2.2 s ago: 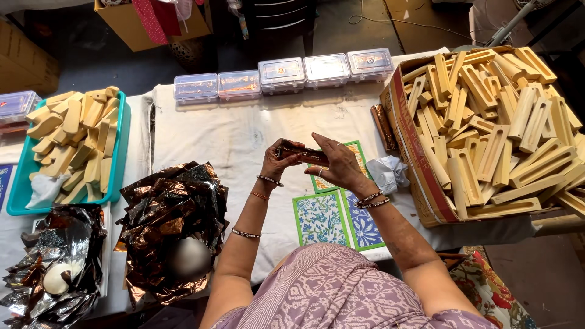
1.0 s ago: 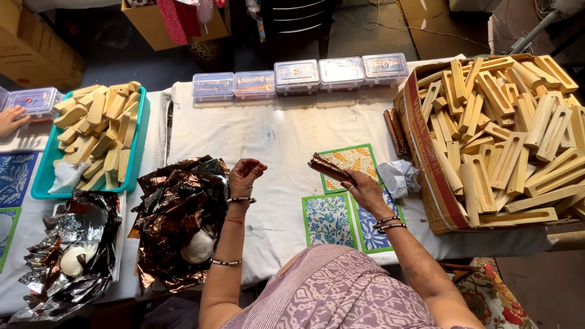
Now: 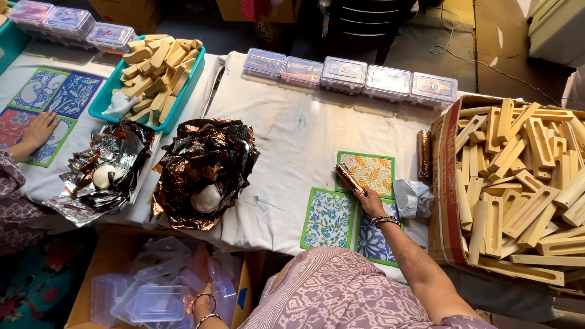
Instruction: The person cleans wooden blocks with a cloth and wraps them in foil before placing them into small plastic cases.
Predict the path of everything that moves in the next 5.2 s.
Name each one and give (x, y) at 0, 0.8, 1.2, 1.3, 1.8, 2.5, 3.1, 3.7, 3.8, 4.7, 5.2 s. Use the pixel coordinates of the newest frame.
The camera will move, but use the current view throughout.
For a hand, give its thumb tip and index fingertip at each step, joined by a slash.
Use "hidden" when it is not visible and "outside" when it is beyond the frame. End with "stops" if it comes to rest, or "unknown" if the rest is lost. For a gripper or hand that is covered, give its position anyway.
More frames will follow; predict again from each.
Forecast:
copper foil-wrapped block: (350, 180) (349, 180) (349, 179) (350, 180) (352, 179) (371, 160) (379, 173) (325, 187) stops
clear plastic hinged case: (154, 300) (152, 296) (151, 272) (127, 276) (52, 232) (314, 175) (321, 177) (328, 179) stops
right hand: (354, 190)/(355, 192) (354, 190)/(355, 189) (353, 190)/(355, 189) (354, 190)/(355, 189) (356, 189)/(357, 188) (373, 170)/(367, 171) (378, 184)/(375, 183) (338, 194)/(337, 182) (337, 196)/(336, 184) (335, 191)/(338, 181) (333, 194)/(337, 184)

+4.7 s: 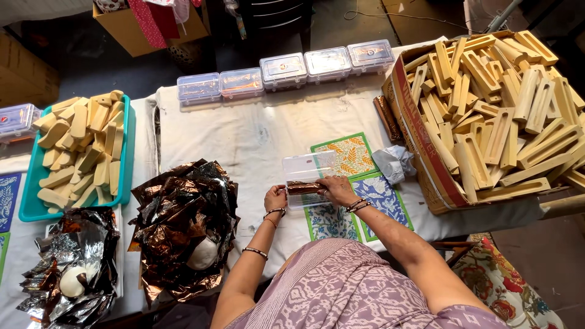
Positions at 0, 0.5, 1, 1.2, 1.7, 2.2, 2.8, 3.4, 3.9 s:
left hand: (287, 186)/(286, 185) (291, 201)/(281, 191) (290, 198)/(287, 188) (291, 198)/(288, 189) (291, 195)/(287, 189) (286, 193)/(285, 191) (283, 196)/(284, 193) stops
right hand: (317, 193)/(316, 182) (316, 196)/(316, 185) (317, 198)/(315, 188) (316, 199)/(314, 188) (318, 197)/(316, 184) (362, 154)/(363, 153) (388, 129)/(396, 119) (387, 128)/(390, 124) (381, 122)/(383, 116)

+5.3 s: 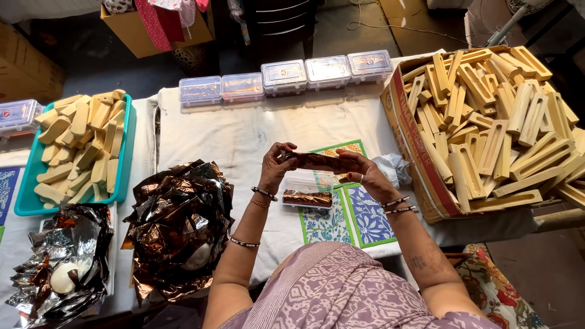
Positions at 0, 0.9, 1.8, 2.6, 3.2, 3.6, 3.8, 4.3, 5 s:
copper foil-wrapped block: (307, 198) (307, 198) (307, 198) (307, 198) (308, 197) (307, 180) (309, 161) (309, 151) (305, 150)
copper foil-wrapped block: (318, 162) (307, 187) (307, 189) (308, 189) (307, 188) (305, 171) (306, 151) (305, 141) (300, 141)
clear plastic hinged case: (308, 191) (308, 191) (308, 191) (309, 183) (308, 190) (306, 173) (307, 153) (306, 143) (302, 143)
left hand: (297, 160)/(291, 152) (291, 181)/(289, 181) (288, 195)/(284, 185) (284, 192)/(281, 186) (289, 191)/(286, 189) (291, 176)/(283, 174) (289, 154)/(287, 153) (287, 146)/(278, 133) (287, 150)/(273, 139)
right hand: (347, 174)/(339, 154) (327, 190)/(324, 182) (323, 190)/(323, 186) (333, 179)/(340, 176) (326, 194)/(334, 185) (328, 174)/(328, 164) (335, 150)/(333, 141) (339, 139)/(334, 132) (328, 149)/(332, 132)

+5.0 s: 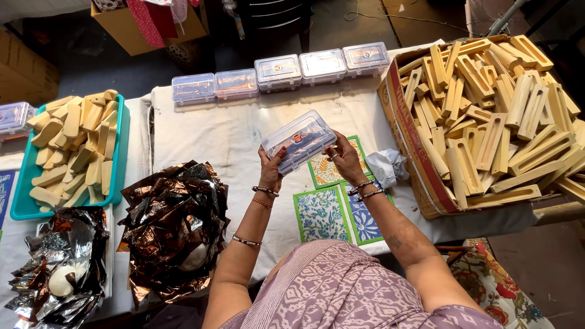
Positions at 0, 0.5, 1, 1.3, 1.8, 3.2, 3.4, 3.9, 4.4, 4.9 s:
copper foil-wrapped block: (301, 150) (286, 160) hidden hidden hidden hidden hidden hidden hidden hidden
copper foil-wrapped block: (296, 140) (282, 151) hidden hidden hidden hidden hidden hidden hidden hidden
clear plastic hinged case: (298, 143) (283, 154) (297, 154) (301, 150) (307, 152) (306, 156) (305, 156) (306, 154) (320, 171) (293, 143)
pale blue-grey cloth: (388, 167) (382, 169) (303, 136) (310, 143) (331, 123) (332, 145) (344, 152) (333, 142) (322, 118) (326, 156)
left hand: (284, 150)/(269, 138) (265, 158)/(263, 155) (287, 153)/(284, 144) (290, 154)/(283, 145) (287, 153)/(285, 146) (300, 155)/(296, 147) (298, 155)/(293, 146) (304, 157)/(294, 147) (312, 160)/(309, 162) (287, 151)/(280, 143)
right hand: (325, 148)/(328, 130) (378, 167)/(380, 159) (304, 142)/(300, 127) (304, 157)/(302, 137) (337, 120)/(328, 117) (327, 148)/(322, 142) (347, 149)/(342, 144) (329, 147)/(334, 131) (311, 135)/(309, 115) (318, 155)/(328, 137)

